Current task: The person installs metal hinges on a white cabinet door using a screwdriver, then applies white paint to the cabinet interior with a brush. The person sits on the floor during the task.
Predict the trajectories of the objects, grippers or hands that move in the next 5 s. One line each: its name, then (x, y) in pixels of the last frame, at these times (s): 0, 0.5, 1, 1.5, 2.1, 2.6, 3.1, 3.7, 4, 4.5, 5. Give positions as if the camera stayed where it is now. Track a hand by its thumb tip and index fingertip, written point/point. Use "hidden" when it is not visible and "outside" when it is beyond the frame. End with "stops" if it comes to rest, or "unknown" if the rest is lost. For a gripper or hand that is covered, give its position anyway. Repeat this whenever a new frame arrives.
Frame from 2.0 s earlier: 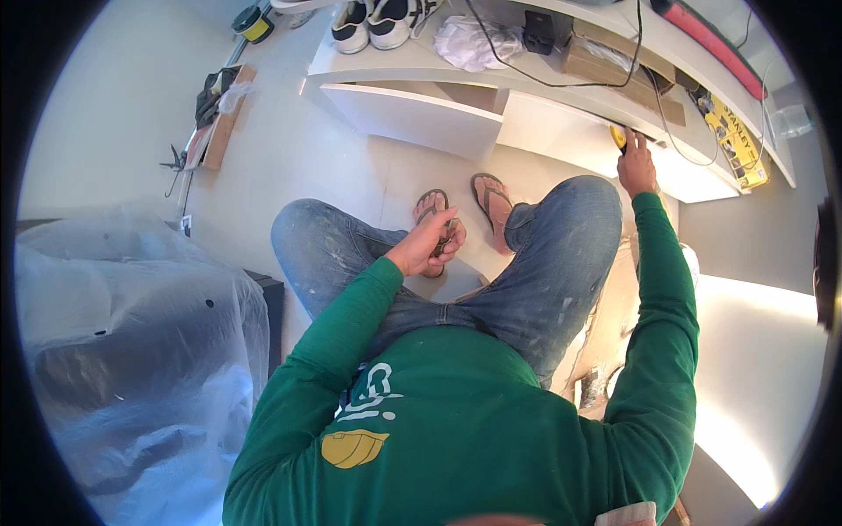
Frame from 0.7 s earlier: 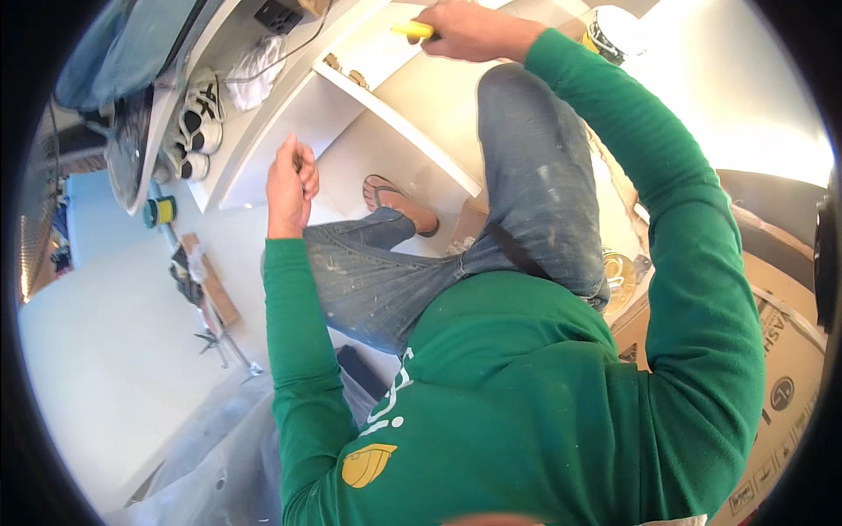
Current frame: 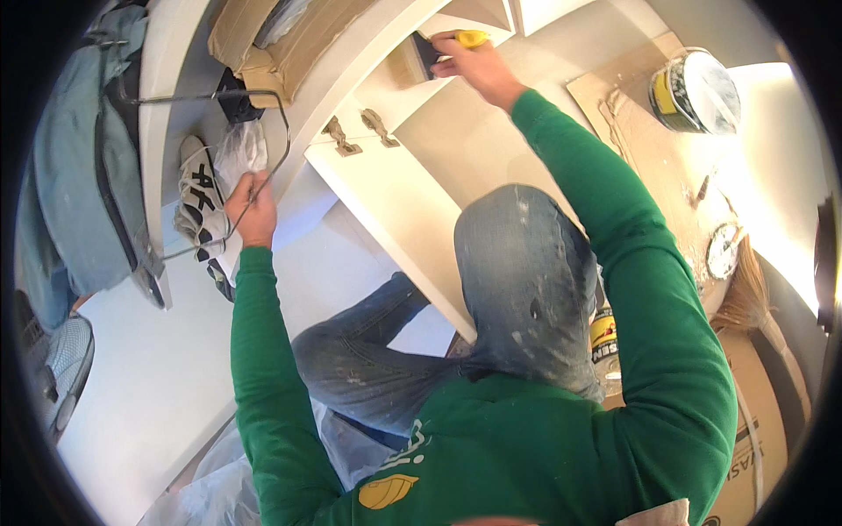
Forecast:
paintbrush with yellow and black handle: (434, 50) (443, 121) (428, 45) (432, 40) (437, 34) (404, 119) (451, 54) (406, 121) (402, 112) (395, 95) (379, 99)
small metal hinge piece: (253, 197) (235, 185) (233, 188) (234, 195) (232, 188) (237, 184) (235, 181) (229, 186) (226, 190) (230, 187) (235, 177)
left hand: (255, 172)/(257, 189) (238, 160)/(247, 179) (235, 164)/(245, 176) (235, 173)/(244, 180) (236, 166)/(243, 175) (239, 160)/(245, 172) (239, 158)/(245, 171) (231, 168)/(240, 172) (229, 169)/(235, 176) (235, 169)/(241, 174) (240, 155)/(244, 165)
right hand: (438, 46)/(430, 45) (414, 99)/(419, 95) (423, 41)/(427, 36) (359, 72)/(350, 67) (440, 46)/(440, 42) (417, 114)/(408, 111) (439, 88)/(430, 77) (392, 104)/(406, 101) (390, 33)/(389, 31) (392, 86)/(400, 91) (402, 74)/(388, 82)

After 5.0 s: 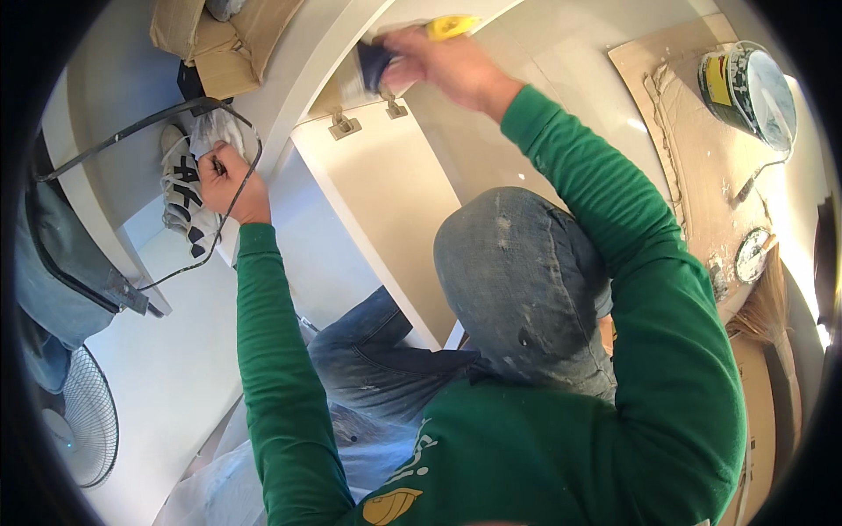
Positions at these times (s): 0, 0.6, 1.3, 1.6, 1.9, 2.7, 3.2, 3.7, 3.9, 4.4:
paintbrush with yellow and black handle: (379, 63) (407, 26) (438, 70) (447, 85) (426, 54) (429, 90) (407, 63) (487, 113) (519, 46) hidden
white hinged cabinet door: (383, 204) (383, 204) (383, 204) (383, 204) (383, 204) (383, 204) (383, 204) (410, 201) (422, 186) (463, 73)
small metal hinge piece: (218, 167) (218, 168) (221, 175) (224, 172) (224, 167) (231, 146) (262, 250) (360, 201) (378, 199) (412, 205)
left hand: (220, 143)/(227, 152) (219, 143)/(226, 151) (220, 149)/(230, 157) (221, 144)/(231, 154) (224, 142)/(231, 149) (228, 128)/(235, 139) (267, 221)/(284, 236) (367, 216)/(360, 203) (399, 218)/(398, 199) (453, 216)/(451, 191)
right hand: (407, 32)/(390, 42) (413, 15)/(407, 19) outside/(398, 3) (420, 61)/(436, 58) (424, 50)/(438, 49) (452, 114)/(439, 94) (403, 54)/(406, 52) (476, 112)/(505, 113) (499, 46)/(517, 29) unknown

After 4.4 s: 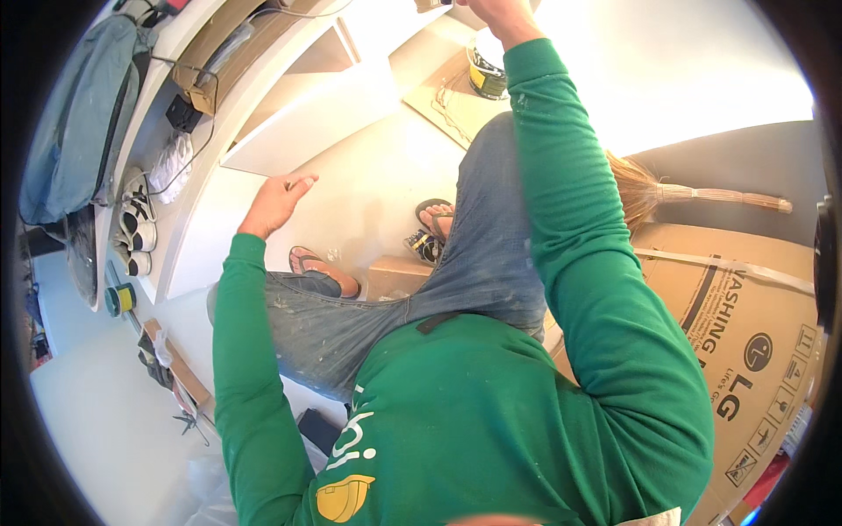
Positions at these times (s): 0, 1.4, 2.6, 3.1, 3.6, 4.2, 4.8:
paintbrush with yellow and black handle: (434, 5) (462, 67) (420, 77) (391, 21) (242, 194) (390, 80) (450, 46)
white hinged cabinet door: (313, 121) (296, 114) stops
small metal hinge piece: (288, 187) (367, 237) (334, 221) (322, 220) (309, 210) (273, 147) (278, 72)
left hand: (312, 181)/(312, 181) (382, 237)/(371, 229) (345, 217)/(335, 203) (339, 215)/(329, 198) (328, 206)/(319, 211) (286, 136)/(276, 142) (289, 58)/(288, 56)
right hand: outside (441, 72)/(437, 64) (411, 63)/(418, 58) outside/(421, 7) (267, 196)/(258, 183) (390, 89)/(390, 88) (437, 61)/(434, 55)

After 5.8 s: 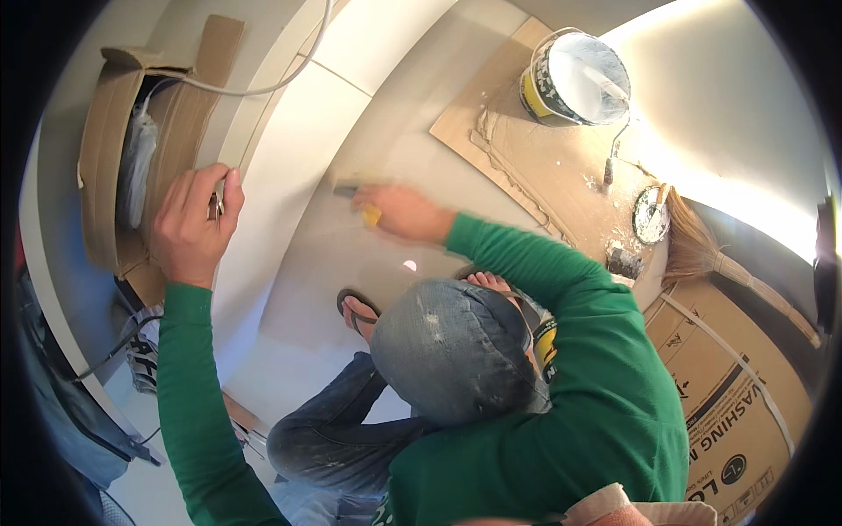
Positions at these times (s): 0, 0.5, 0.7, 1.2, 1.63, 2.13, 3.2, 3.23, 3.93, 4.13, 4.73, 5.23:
paintbrush with yellow and black handle: (355, 195) (323, 227) (350, 190) (394, 177) (381, 248) (455, 171) (508, 216) (513, 219) (505, 228) stops
small metal hinge piece: (216, 205) (209, 192) (203, 183) (232, 275) (259, 448) (273, 442) (258, 429) (256, 428) (245, 412) (244, 413) (269, 444) (279, 443)
putty scraper with white grip: (622, 264) (622, 264) (622, 264) (622, 264) (622, 264) (622, 264) (622, 264) (622, 264) (615, 248) (639, 261) (440, 298) (416, 238)
left hand: (230, 170)/(221, 171) (225, 161)/(216, 158) (217, 154)/(210, 150) (245, 250)/(240, 243) (259, 433)/(257, 429) (271, 428)/(273, 426) (264, 419)/(266, 414) (261, 417)/(263, 412) (252, 400)/(252, 397) (251, 403)/(251, 399) (270, 433)/(270, 428) (282, 432)/(285, 431)
right hand: (375, 212)/(362, 201) (336, 251)/(333, 247) (363, 224)/(359, 216) (405, 212)/(395, 201) (404, 269)/(398, 259) (446, 210)/(443, 198) (525, 231)/(513, 226) (534, 238)/(522, 235) (620, 245)/(616, 247) (635, 255)/(632, 251) (460, 281)/(447, 270) (442, 234)/(442, 224)

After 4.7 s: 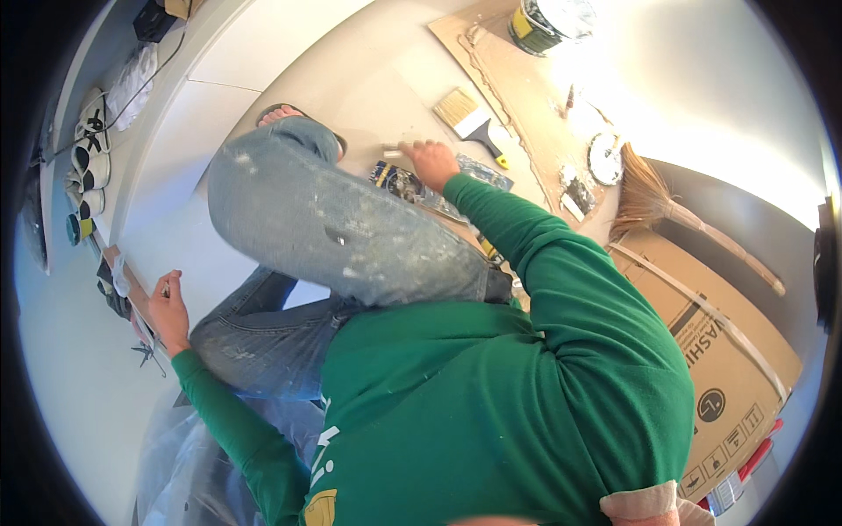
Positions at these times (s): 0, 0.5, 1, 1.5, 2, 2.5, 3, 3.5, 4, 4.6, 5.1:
small metal hinge piece: (167, 291) (179, 299) (182, 298) (182, 292) (183, 149) outside outside stops
putty scraper with white grip: (399, 151) (394, 101) (378, 80) (426, 41) (465, 55) (375, 34) outside outside outside (400, 37) (400, 37)
flat paint-stained cardboard sheet: (526, 105) (526, 105) (526, 105) (526, 105) (526, 105) (526, 105) (526, 105) (526, 105) (526, 105) (531, 82) (526, 64)
left hand: (172, 272)/(175, 273) (185, 282)/(189, 288) (189, 280)/(192, 287) (190, 274)/(193, 281) (200, 130)/(195, 133) outside outside outside outside stops
right hand: (417, 160)/(407, 148) (411, 117)/(413, 109) (393, 94)/(394, 89) (431, 62)/(436, 60) (459, 72)/(456, 61) (391, 40)/(389, 33) outside outside outside (445, 65)/(455, 44) (451, 66)/(455, 56)

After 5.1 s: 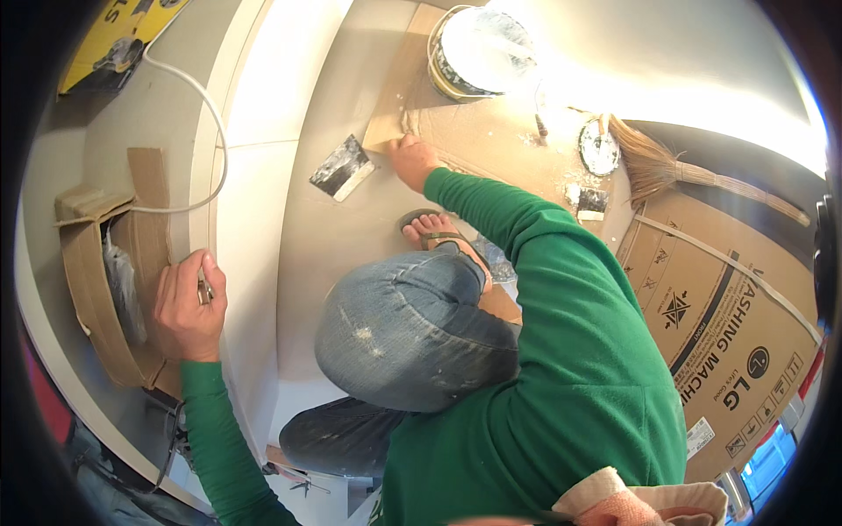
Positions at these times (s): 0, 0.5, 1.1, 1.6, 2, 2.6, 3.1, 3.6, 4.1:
putty scraper with white grip: (342, 168) (342, 168) (342, 168) (332, 162) (332, 147) (351, 144) (385, 12) (350, 27) (340, 63)
flat paint-stained cardboard sheet: (480, 138) (492, 139) (489, 158) (402, 149) stops
left hand: (203, 255)/(201, 250) (205, 252)/(203, 253) (203, 249)/(201, 251) (198, 248)/(196, 249) (198, 249)/(195, 248) (199, 251)/(197, 249) (201, 266)/(198, 258) (201, 271)/(198, 261) (201, 273)/(200, 262)
right hand: (406, 159)/(401, 144) (440, 159)/(432, 131) (474, 184)/(466, 153) (349, 183)/(338, 177) (336, 168)/(320, 159) (373, 147)/(374, 137) (401, 18)/(403, 15) (369, 25)/(372, 19) (358, 58)/(360, 50)

